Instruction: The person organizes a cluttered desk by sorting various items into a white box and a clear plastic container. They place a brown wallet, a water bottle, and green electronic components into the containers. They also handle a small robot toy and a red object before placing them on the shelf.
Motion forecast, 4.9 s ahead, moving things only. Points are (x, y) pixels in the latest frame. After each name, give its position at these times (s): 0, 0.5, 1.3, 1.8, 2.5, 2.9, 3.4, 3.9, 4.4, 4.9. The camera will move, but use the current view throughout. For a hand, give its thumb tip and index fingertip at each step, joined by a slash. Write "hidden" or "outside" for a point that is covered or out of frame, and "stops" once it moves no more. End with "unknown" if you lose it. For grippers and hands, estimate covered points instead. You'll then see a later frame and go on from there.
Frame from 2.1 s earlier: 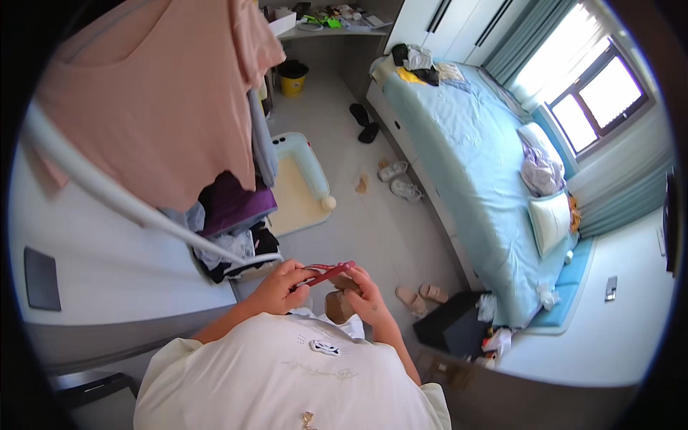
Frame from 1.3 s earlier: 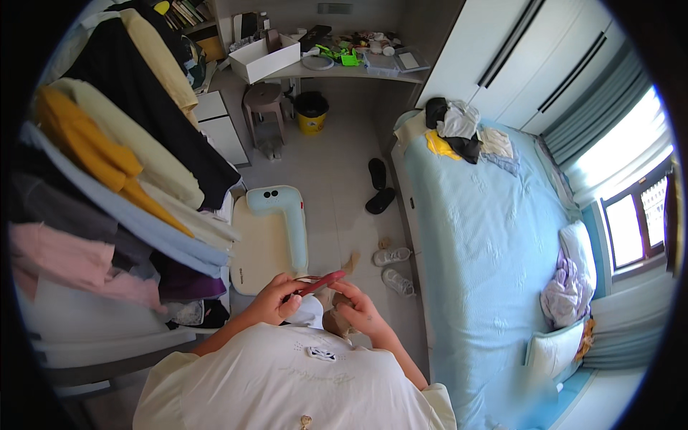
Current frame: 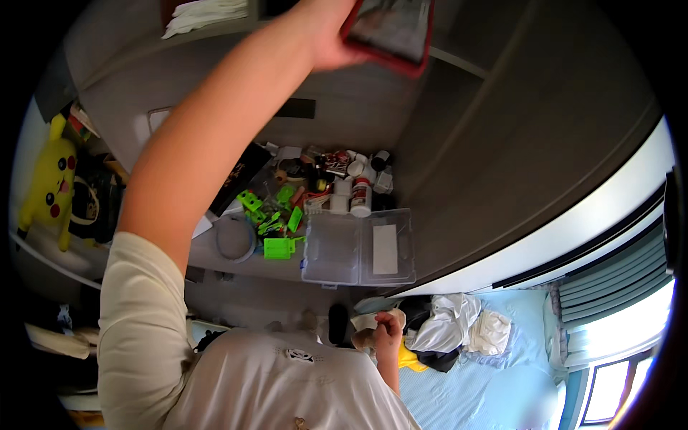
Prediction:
red phone: (389, 30) (439, 27) hidden hidden hidden hidden hidden hidden hidden hidden
crumpled tan cloth: (365, 339) (361, 333) (359, 322) (293, 303) (251, 317) (255, 312) (302, 318) (295, 322) (289, 326) (289, 326)
blue and cream pet bed: (218, 366) (218, 366) (218, 366) (218, 366) (218, 366) (218, 366) (218, 366) (221, 365) (230, 370) (212, 330)
left hand: outside outside/(447, 17) (360, 101)/(362, 96) (287, 308)/(293, 286) (187, 343)/(189, 336) (168, 378)/(171, 374) (239, 414)/(240, 412) (252, 403)/(251, 401) (246, 398)/(241, 398) (232, 370)/(234, 371)
right hand: (379, 327)/(378, 316) (376, 328)/(375, 319) (369, 317)/(364, 308) (286, 296)/(277, 281) (231, 320)/(236, 310) (238, 315)/(246, 305) (287, 322)/(290, 309) (239, 332)/(241, 322) (250, 357)/(254, 357) (216, 341)/(217, 339)

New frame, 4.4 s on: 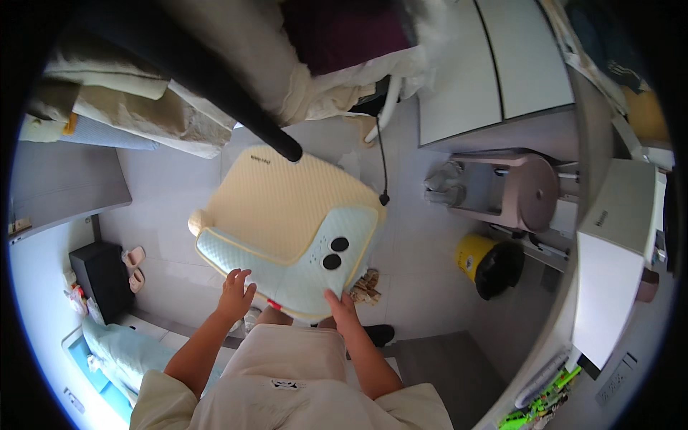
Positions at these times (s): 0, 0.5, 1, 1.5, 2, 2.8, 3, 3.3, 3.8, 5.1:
blue and cream pet bed: (290, 231) (391, 260) (545, 105) (502, 75) (484, 73) (507, 43) (509, 73) stops
brown glasses case: (646, 285) (646, 285) (646, 285) (646, 285) (646, 285) (646, 285) (646, 285) (646, 285) (646, 285) (597, 269)
left hand: (253, 288)/(249, 274) (309, 308)/(301, 288) (397, 184)/(419, 196) (464, 152)/(423, 128) (445, 114)/(423, 98) (468, 121)/(493, 87) (449, 169)/(475, 162) (440, 158)/(447, 152) (598, 162)/(599, 148) (581, 290)/(584, 265)
right hand: (328, 289)/(326, 284) (382, 337)/(383, 332) (451, 208)/(453, 228) (437, 178)/(479, 175) (439, 186)/(470, 200) (394, 225)/(400, 217) (385, 296)/(390, 292) (391, 351)/(397, 347) (515, 402)/(522, 394) (576, 354)/(573, 367)

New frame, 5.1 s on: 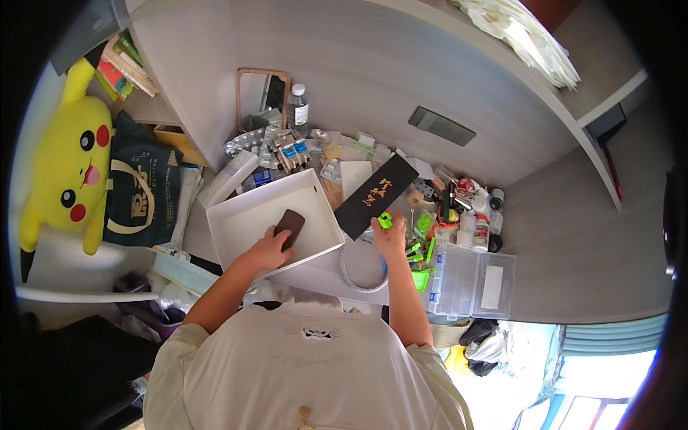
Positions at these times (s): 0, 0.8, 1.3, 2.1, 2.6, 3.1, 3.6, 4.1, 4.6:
long black box with gold lettering: (376, 196) (361, 182) (194, 200) outside hidden hidden hidden outside outside
small white carton: (228, 178) (228, 178) (228, 178) (228, 178) (228, 178) (239, 171) (198, 181) hidden hidden
left hand: (293, 253)/(290, 233) (300, 271)/(291, 227) (180, 324)/(127, 276) outside (200, 79)/(184, 64) (235, 195)/(223, 176) (184, 218)/(174, 183) unknown
right hand: (371, 219)/(395, 208) (364, 206)/(368, 201) (329, 249)/(322, 241) (384, 275)/(383, 272) (365, 276)/(364, 272) (381, 290)/(380, 287) (374, 282)/(373, 279) (367, 273)/(367, 270) (379, 286)/(378, 283)

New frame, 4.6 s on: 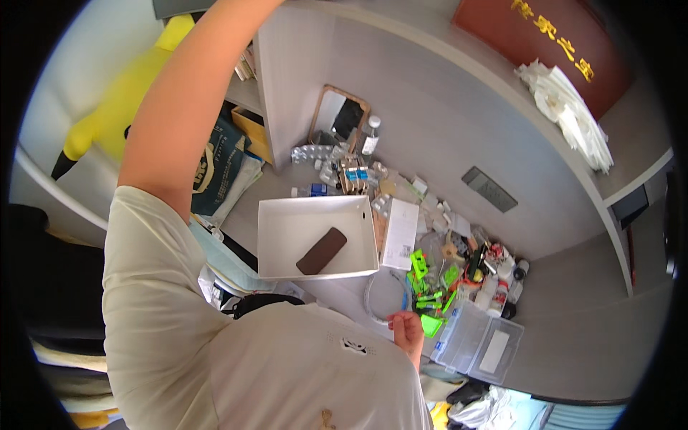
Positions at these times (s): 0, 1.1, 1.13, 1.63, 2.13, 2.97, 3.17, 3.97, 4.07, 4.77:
small white carton: (400, 233) (403, 222) (406, 220) (377, 227) (372, 186) outside outside stops
left hand: outside (254, 252)/(259, 247) (258, 254)/(262, 248) (350, 285)/(349, 236) (331, 275)/(319, 199) outside outside (262, 258)/(257, 242) (258, 254)/(248, 236) (255, 247)/(254, 225)
right hand: (396, 317)/(395, 315) (390, 247)/(412, 235) (396, 242)/(415, 233) (354, 271)/(373, 244) (323, 274)/(339, 228) (395, 270)/(392, 256) (442, 211)/(445, 202) (359, 257)/(373, 238) (359, 271)/(369, 250) (348, 193)/(373, 167)

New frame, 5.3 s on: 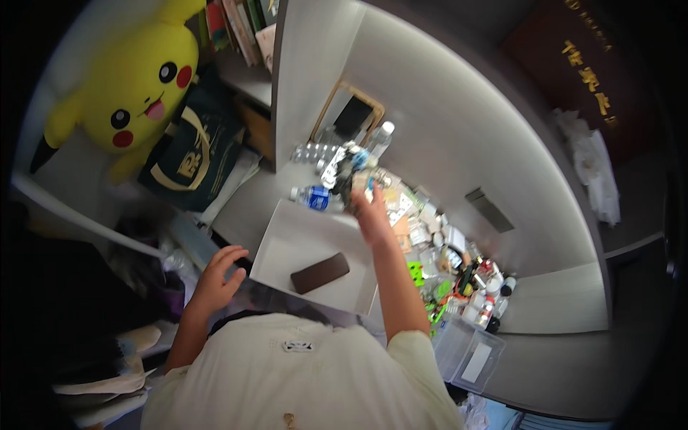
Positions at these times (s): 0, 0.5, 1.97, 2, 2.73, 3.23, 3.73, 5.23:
open white box: (316, 258) (316, 258) (316, 258) (316, 258) (316, 258) (316, 258) (316, 258) (270, 223)
small robot toy with blue batteries: (357, 181) (367, 248) hidden hidden outside stops
left hand: (243, 272)/(245, 255) (334, 281)/(366, 202) (313, 286)/(336, 251) (312, 285)/(337, 251) unknown
right hand: (350, 194)/(367, 181) (379, 281)/(406, 209) (410, 329)/(412, 321) (408, 327)/(410, 320) (409, 328)/(410, 321) (408, 338)/(408, 332) (366, 326)/(368, 319) (375, 330)/(380, 324)

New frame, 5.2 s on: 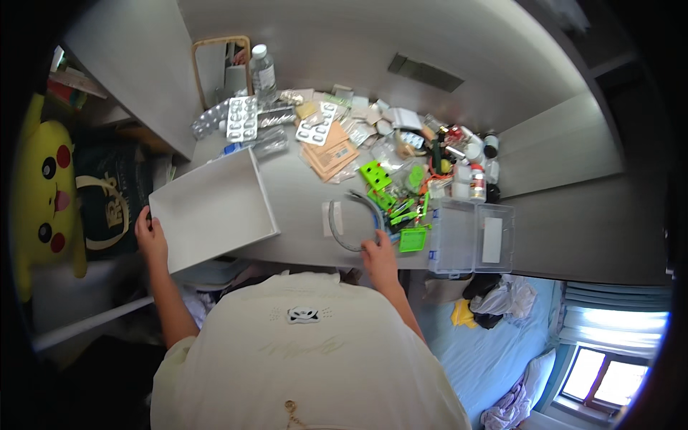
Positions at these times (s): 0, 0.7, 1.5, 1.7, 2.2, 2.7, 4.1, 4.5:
left hand: (154, 220)/(149, 210) (243, 232)/(250, 216) (258, 251)/(266, 238) (267, 248)/(276, 236) (285, 255)/(292, 243) (293, 258)/(300, 249) (291, 259)/(295, 249) (285, 270)/(289, 259)
right hand: (365, 253)/(365, 245) (649, 147)/(656, 146) (536, 126)/(539, 122) (427, 198)/(429, 193) (422, 220)/(424, 213) (424, 250)/(429, 238) (418, 155)/(416, 151) (420, 142)/(419, 138)

